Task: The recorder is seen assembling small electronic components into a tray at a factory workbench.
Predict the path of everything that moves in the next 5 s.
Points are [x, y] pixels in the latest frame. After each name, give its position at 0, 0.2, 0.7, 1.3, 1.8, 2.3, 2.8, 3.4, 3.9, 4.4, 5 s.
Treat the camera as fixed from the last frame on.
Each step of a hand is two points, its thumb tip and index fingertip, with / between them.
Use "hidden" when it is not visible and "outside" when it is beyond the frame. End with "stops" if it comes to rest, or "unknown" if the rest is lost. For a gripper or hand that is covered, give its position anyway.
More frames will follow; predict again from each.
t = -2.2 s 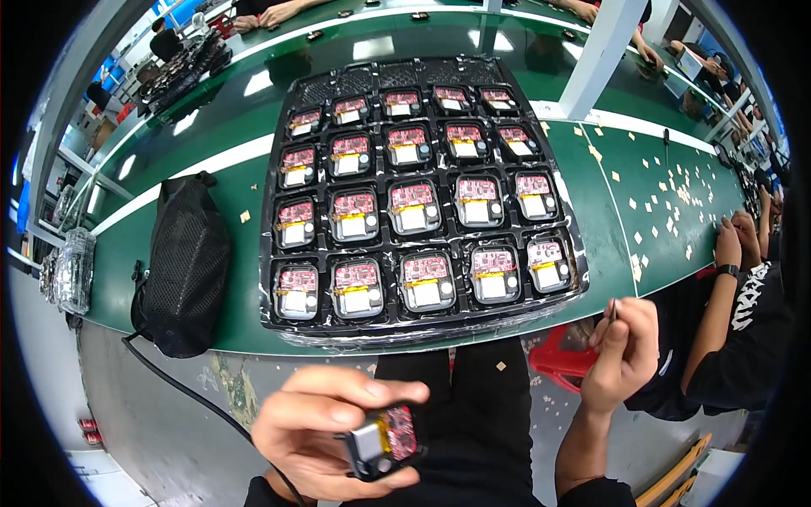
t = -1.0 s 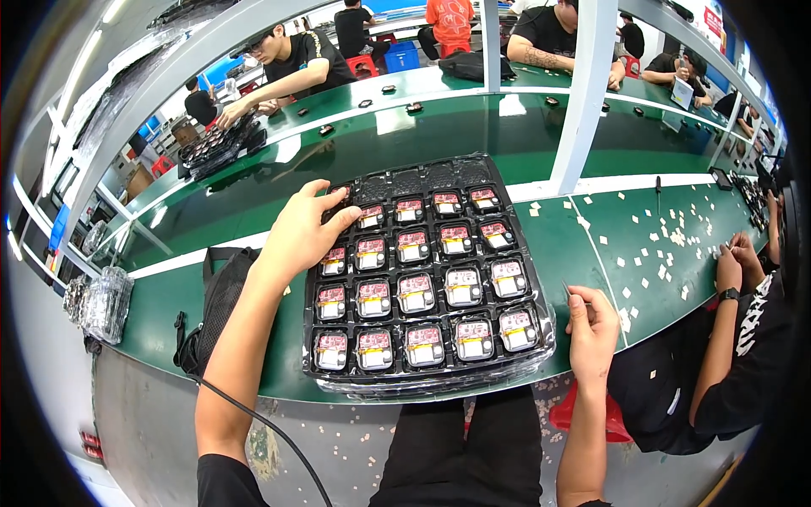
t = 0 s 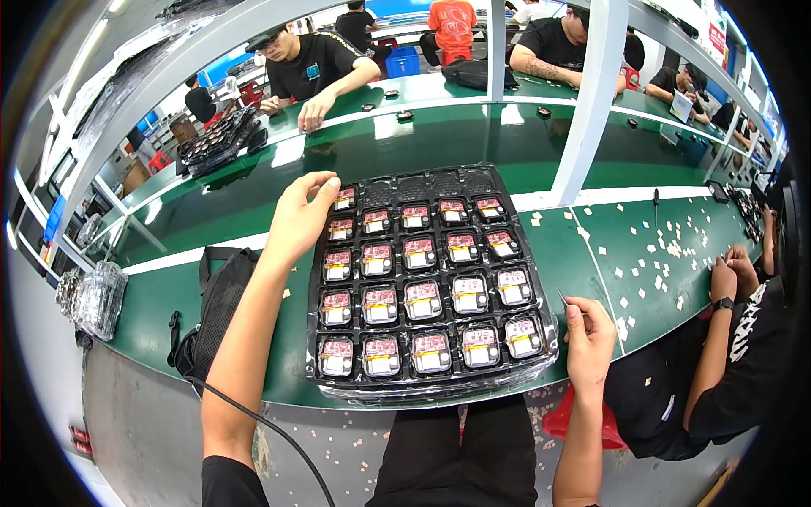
left hand: [339, 182]/[336, 182] [346, 183]/[345, 190] [348, 187]/[344, 183] [347, 188]/[343, 177] [355, 184]/[351, 176] [342, 175]/[338, 176] [300, 238]/[297, 227] [289, 267]/[303, 244] [298, 277]/[312, 256] [306, 268]/[312, 253] [305, 257]/[311, 249]

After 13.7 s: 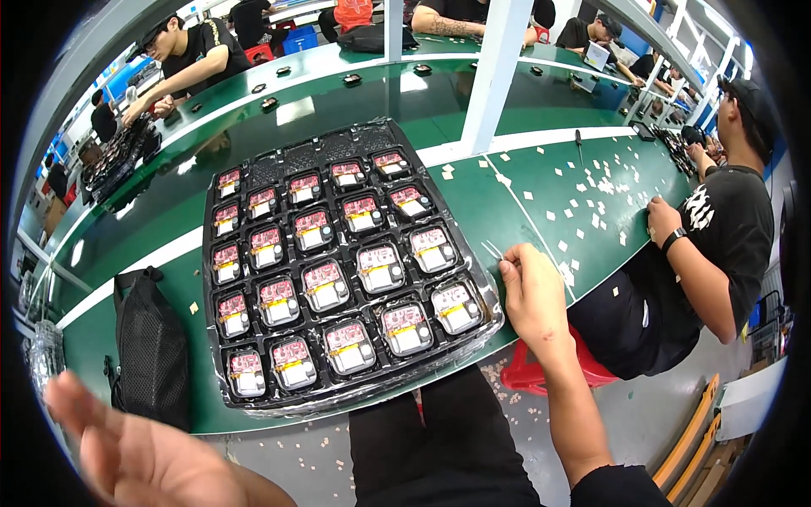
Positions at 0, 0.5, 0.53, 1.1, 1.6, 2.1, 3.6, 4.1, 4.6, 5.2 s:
left hand: [124, 460]/[73, 404] [217, 350]/[203, 331] [219, 351]/[203, 331] [208, 355]/[205, 331] [207, 356]/[206, 332] [215, 355]/[208, 333] [231, 360]/[208, 336] stops

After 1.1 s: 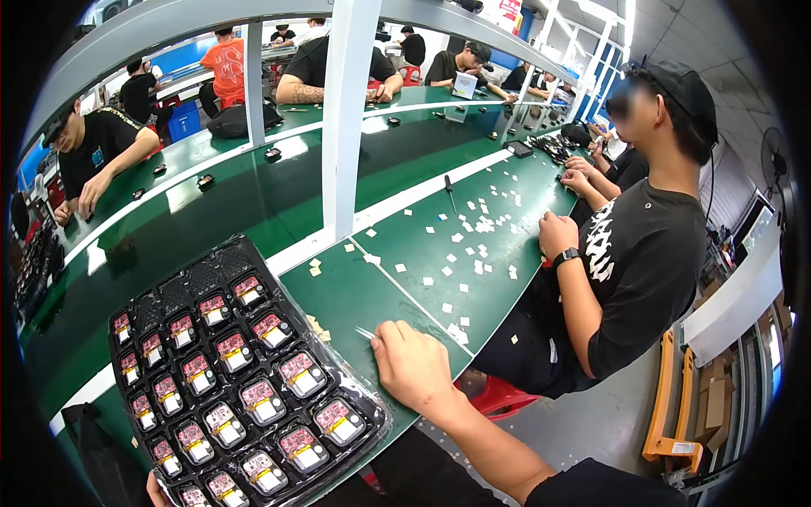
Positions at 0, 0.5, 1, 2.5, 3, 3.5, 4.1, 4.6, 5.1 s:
left hand: [165, 486]/[153, 464] [164, 487]/[154, 465] [171, 485]/[156, 466] [185, 488]/[158, 469] stops

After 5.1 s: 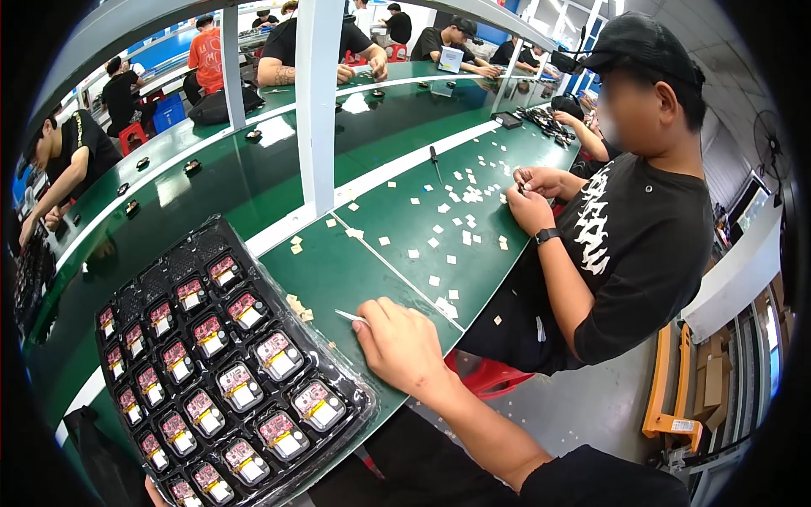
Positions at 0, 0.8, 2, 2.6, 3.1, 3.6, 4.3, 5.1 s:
small black module with red circuit board: hidden hidden [415, 328] outside [361, 501] stops
metal tweezers: [350, 317] [349, 318] [441, 319] outside [389, 484] stops
left hand: [184, 482]/[155, 467] [181, 480]/[155, 466] outside outside/[404, 480] outside/[348, 482] outside/[356, 484] stops
right hand: [362, 324]/[368, 320] [360, 324]/[369, 322] [413, 357]/[426, 303] outside/[385, 478] [417, 483]/[396, 473] [409, 485]/[396, 478] stops

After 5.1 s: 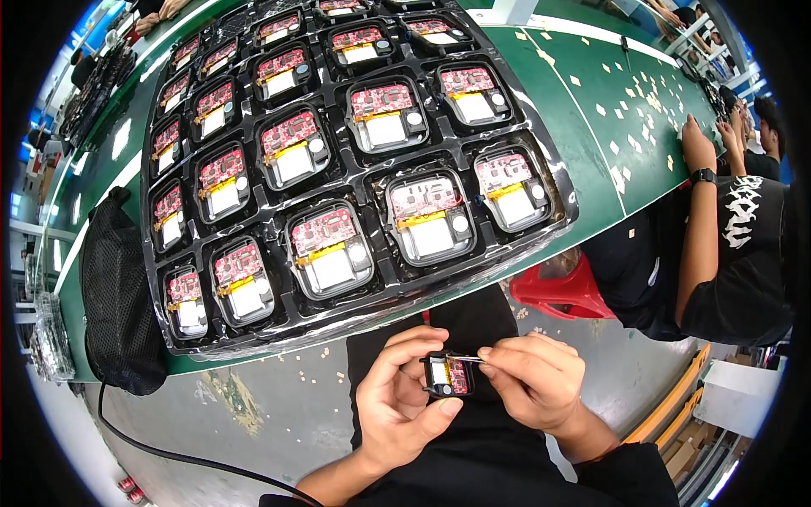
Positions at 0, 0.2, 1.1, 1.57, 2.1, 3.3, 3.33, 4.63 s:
small black module with red circuit board: [449, 375] [450, 375] [447, 379] [327, 492] [194, 29] [226, 23] stops
small black module with red circuit board: hidden hidden [600, 131] [600, 131] [600, 131] [600, 162] [605, 170] [431, 394]
metal tweezers: [468, 359] [467, 358] [460, 359] [587, 184] [547, 154] [621, 194] [627, 204] [450, 366]
left hand: [463, 404]/[433, 339] [463, 404]/[437, 338] [461, 404]/[433, 343] outside/[276, 439] [217, 28]/[198, 23] [432, 438]/[423, 403] [447, 461]/[448, 438] [440, 436]/[411, 349]
right hand: [482, 366]/[484, 351] [482, 365]/[483, 349] [484, 366]/[479, 354] [581, 202]/[583, 182] [547, 165]/[545, 152] [599, 192]/[617, 163] [600, 203]/[622, 171] [479, 367]/[470, 357]

